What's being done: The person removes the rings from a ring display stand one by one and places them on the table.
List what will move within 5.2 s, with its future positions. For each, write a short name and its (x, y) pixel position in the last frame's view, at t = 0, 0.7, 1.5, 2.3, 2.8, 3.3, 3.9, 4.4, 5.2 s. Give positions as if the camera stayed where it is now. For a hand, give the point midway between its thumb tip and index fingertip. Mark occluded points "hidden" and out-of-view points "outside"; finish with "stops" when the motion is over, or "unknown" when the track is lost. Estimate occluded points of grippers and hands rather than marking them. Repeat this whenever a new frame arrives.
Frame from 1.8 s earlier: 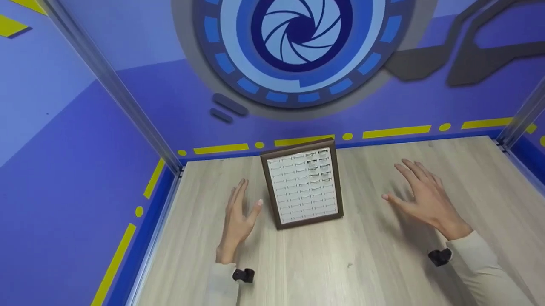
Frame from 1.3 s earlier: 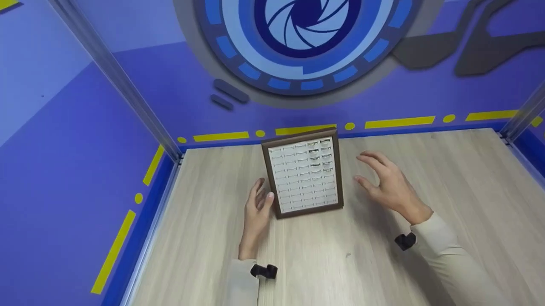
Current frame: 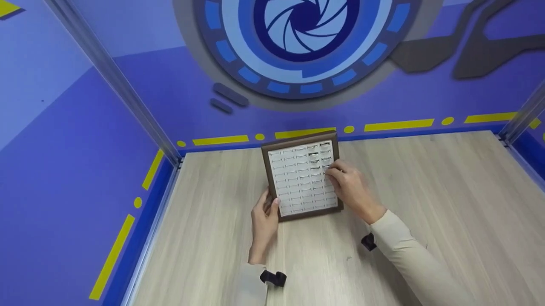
thin metal ring: (328, 172) (329, 173) (334, 178) (349, 184) (356, 189) (355, 200) stops
right hand: (329, 177) (332, 179) (338, 183) (352, 191) (359, 196) (359, 205) (358, 207) (358, 205) (347, 182)

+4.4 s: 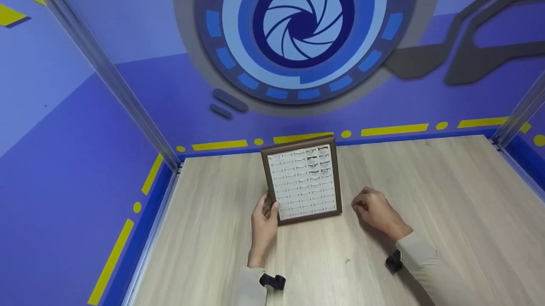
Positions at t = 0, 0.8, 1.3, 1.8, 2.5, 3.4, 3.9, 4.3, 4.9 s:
silver metal ring: (325, 170) (325, 170) (325, 170) (324, 170) (325, 171) (335, 175) (348, 181) (354, 187) (359, 195)
right hand: (356, 209) (345, 185) (331, 179) (326, 175) (328, 176) (339, 182) (350, 190) (358, 196) (364, 202)

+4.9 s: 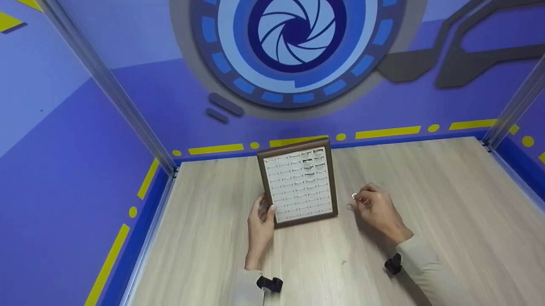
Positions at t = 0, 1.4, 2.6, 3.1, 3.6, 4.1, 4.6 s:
silver metal ring: (354, 196) (359, 206) stops
right hand: (359, 204) (363, 211) (348, 184) (338, 176) (329, 172) (323, 170) (322, 170)

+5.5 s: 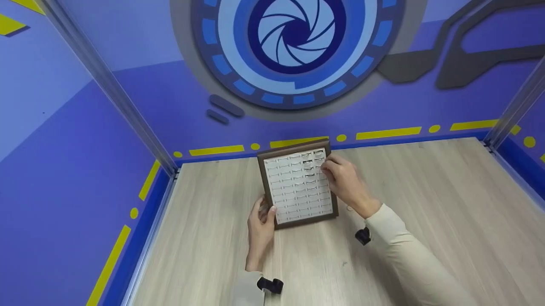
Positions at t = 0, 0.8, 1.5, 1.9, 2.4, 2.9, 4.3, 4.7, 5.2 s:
small metal ring: (322, 167) (340, 176) (360, 186) (364, 192) (367, 198) (369, 206) stops
right hand: (326, 173) (344, 182) (364, 193) (369, 200) (371, 205) (371, 209) (373, 203) (365, 189) (353, 175)

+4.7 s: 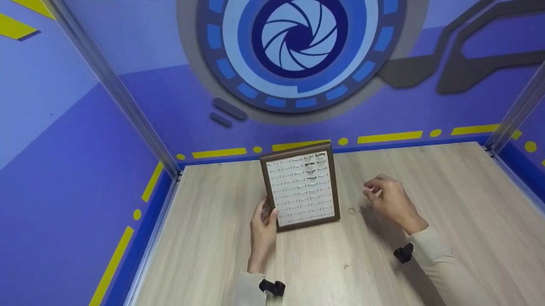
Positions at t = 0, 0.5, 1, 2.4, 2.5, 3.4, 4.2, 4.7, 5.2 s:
thin gold ring: (321, 162) (321, 162) (321, 162) (321, 161) (321, 161) (323, 163) (333, 176) (343, 186) (349, 200)
right hand: (367, 192) (355, 179) (337, 170) (325, 167) (324, 167) (327, 169) (335, 178) (346, 189) (352, 203)

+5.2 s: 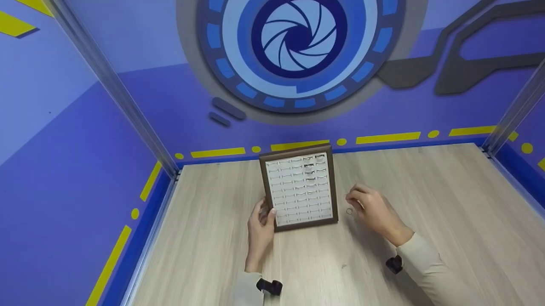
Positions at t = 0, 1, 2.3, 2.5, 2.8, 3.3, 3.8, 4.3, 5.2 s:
thin gold ring: (347, 200) (348, 221) stops
right hand: (350, 204) (353, 222) (355, 226) (353, 220) (351, 204) (339, 182) (327, 167) (322, 160) (323, 161)

